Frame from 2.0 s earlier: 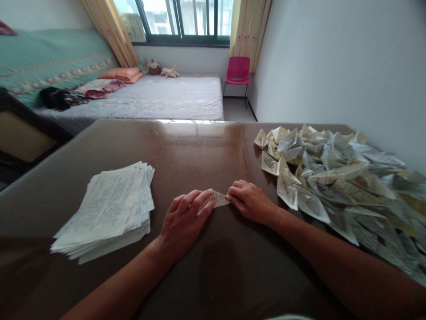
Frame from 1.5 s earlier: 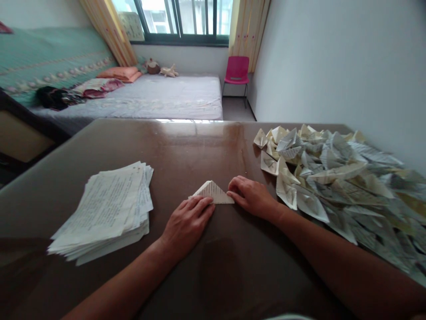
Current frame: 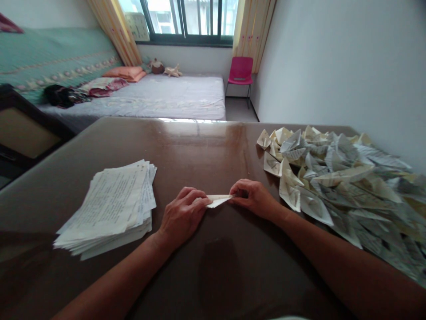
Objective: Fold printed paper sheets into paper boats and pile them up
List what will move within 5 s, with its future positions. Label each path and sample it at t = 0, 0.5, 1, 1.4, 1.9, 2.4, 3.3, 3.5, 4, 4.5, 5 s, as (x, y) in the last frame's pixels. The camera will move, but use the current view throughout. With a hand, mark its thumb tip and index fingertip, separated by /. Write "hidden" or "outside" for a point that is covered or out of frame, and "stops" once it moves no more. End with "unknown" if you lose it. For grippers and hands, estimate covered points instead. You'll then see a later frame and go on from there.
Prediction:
folded printed paper sheet: (217, 200) (217, 195) (213, 196) (211, 195) (214, 189) (214, 186) (212, 189) (211, 191) (204, 193) (208, 192) (211, 191)
left hand: (206, 206)/(211, 203) (204, 205)/(210, 203) (206, 204)/(208, 202) (204, 201)/(202, 191) (200, 202)/(197, 187) (195, 197)/(193, 196) (193, 196)/(192, 192) (195, 198)/(192, 192) (190, 196)/(192, 195) (191, 196)/(192, 193) (190, 192)/(187, 186)
right hand: (230, 200)/(232, 199) (231, 196)/(234, 195) (231, 190)/(231, 193) (230, 192)/(225, 186) (232, 190)/(231, 191) (232, 189)/(233, 189) (233, 192)/(233, 192) (232, 194)/(232, 195) (229, 198)/(229, 199) (232, 194)/(232, 196) (230, 193)/(233, 192)

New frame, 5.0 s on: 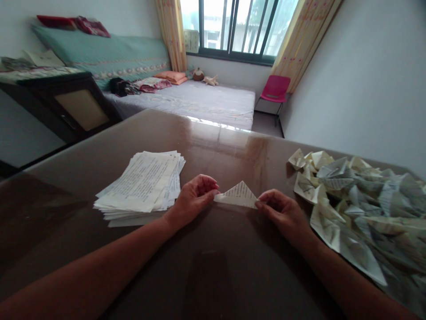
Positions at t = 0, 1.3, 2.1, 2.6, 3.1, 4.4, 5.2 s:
folded printed paper sheet: (238, 196) (239, 214) (238, 214) (230, 201) (237, 214) (243, 215) (236, 211)
left hand: (218, 191)/(215, 184) (233, 224)/(245, 217) (236, 226)/(249, 217) (233, 226)/(246, 222) (238, 239)/(235, 223) (231, 222)/(244, 213) (229, 213)/(235, 207)
right hand: (258, 204)/(259, 203) (253, 214)/(252, 209) (258, 222)/(254, 220) (242, 207)/(233, 191) (247, 219)/(247, 215) (253, 209)/(248, 209) (252, 210)/(244, 207)

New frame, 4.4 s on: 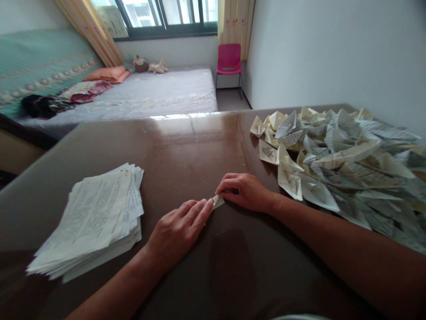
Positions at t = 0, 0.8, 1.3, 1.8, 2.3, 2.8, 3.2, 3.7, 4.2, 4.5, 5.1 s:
folded printed paper sheet: (214, 205) (206, 204) (207, 205) (206, 205) (207, 206) (208, 208) (204, 215) (207, 218) (212, 228) (214, 229) (222, 229)
left hand: (203, 218)/(213, 204) (198, 209)/(205, 200) (198, 209)/(205, 200) (197, 210)/(205, 200) (197, 208)/(204, 200) (198, 213)/(207, 201) (201, 216)/(214, 205) (214, 233)/(215, 207) (220, 244)/(217, 213) (219, 243)/(218, 215) (220, 243)/(223, 219)
right hand: (222, 196)/(218, 197) (220, 198)/(214, 197) (218, 194)/(214, 197) (218, 200)/(212, 198) (219, 198)/(218, 199) (217, 200)/(214, 201) (221, 201)/(213, 206) (226, 199)/(228, 198) (214, 206)/(218, 200) (216, 202)/(211, 199) (229, 213)/(227, 206)

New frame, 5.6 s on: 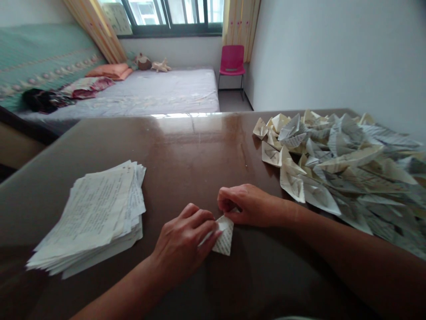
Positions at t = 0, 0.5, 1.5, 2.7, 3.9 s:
folded printed paper sheet: (222, 236) (203, 233) (208, 232) (195, 193) (199, 185)
left hand: (219, 236)/(219, 228) (210, 211)/(209, 215) (201, 199)/(200, 212) (175, 182)/(178, 189) (190, 194)/(193, 195)
right hand: (231, 214)/(225, 213) (213, 192)/(211, 196) (213, 205)/(205, 204) (213, 199)/(207, 212) (226, 185)/(226, 179)

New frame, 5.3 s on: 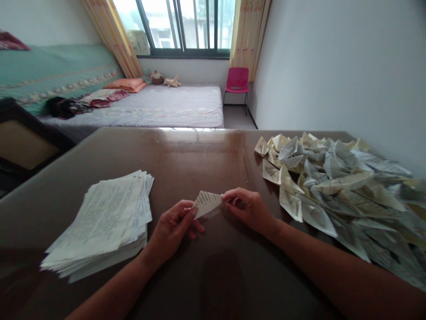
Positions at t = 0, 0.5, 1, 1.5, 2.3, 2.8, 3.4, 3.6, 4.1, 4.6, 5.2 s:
folded printed paper sheet: (206, 204) (209, 203) (209, 203) (209, 208) (202, 213) (208, 226) (212, 227) (212, 219) (218, 216) stops
left hand: (198, 211)/(200, 210) (191, 205)/(202, 212) (195, 209)/(198, 221) (197, 211)/(195, 227) (195, 217)/(200, 194) (207, 227)/(214, 203) (208, 224)/(214, 198) (204, 219)/(208, 205) (206, 221)/(215, 217) (206, 227)/(215, 221) (211, 236)/(221, 221)
right hand: (226, 204)/(224, 202) (226, 202)/(224, 207) (225, 204)/(227, 210) (224, 213)/(231, 220) (213, 222)/(218, 233) (210, 234)/(208, 209) (219, 223)/(211, 212) (222, 217)/(214, 209) (231, 213)/(220, 209) (237, 216)/(221, 210) (237, 218)/(221, 207)

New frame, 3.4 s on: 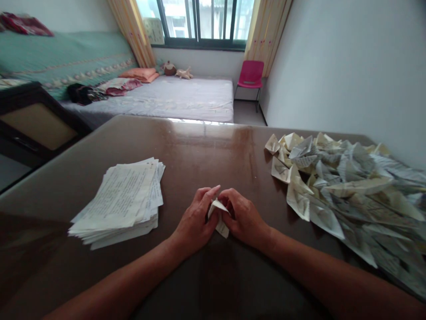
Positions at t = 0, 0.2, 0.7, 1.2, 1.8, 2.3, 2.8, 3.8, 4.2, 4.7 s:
folded printed paper sheet: (219, 215) (219, 209) (225, 206) stops
left hand: (215, 212)/(222, 189) (211, 208)/(216, 195) (213, 209)/(222, 207) (213, 215)/(221, 210) (217, 223)/(227, 212) (217, 222)/(227, 212) (209, 213)/(218, 206) (214, 209)/(219, 205) (214, 202)/(219, 195) (214, 201)/(217, 196)
right hand: (225, 212)/(219, 202) (229, 208)/(222, 199) (238, 205)/(227, 200) (243, 208)/(228, 201) (243, 210)/(228, 198) (249, 216)/(234, 202) (238, 211)/(235, 209) (231, 208)/(229, 206) (232, 197)/(230, 195) (231, 197)/(228, 197)

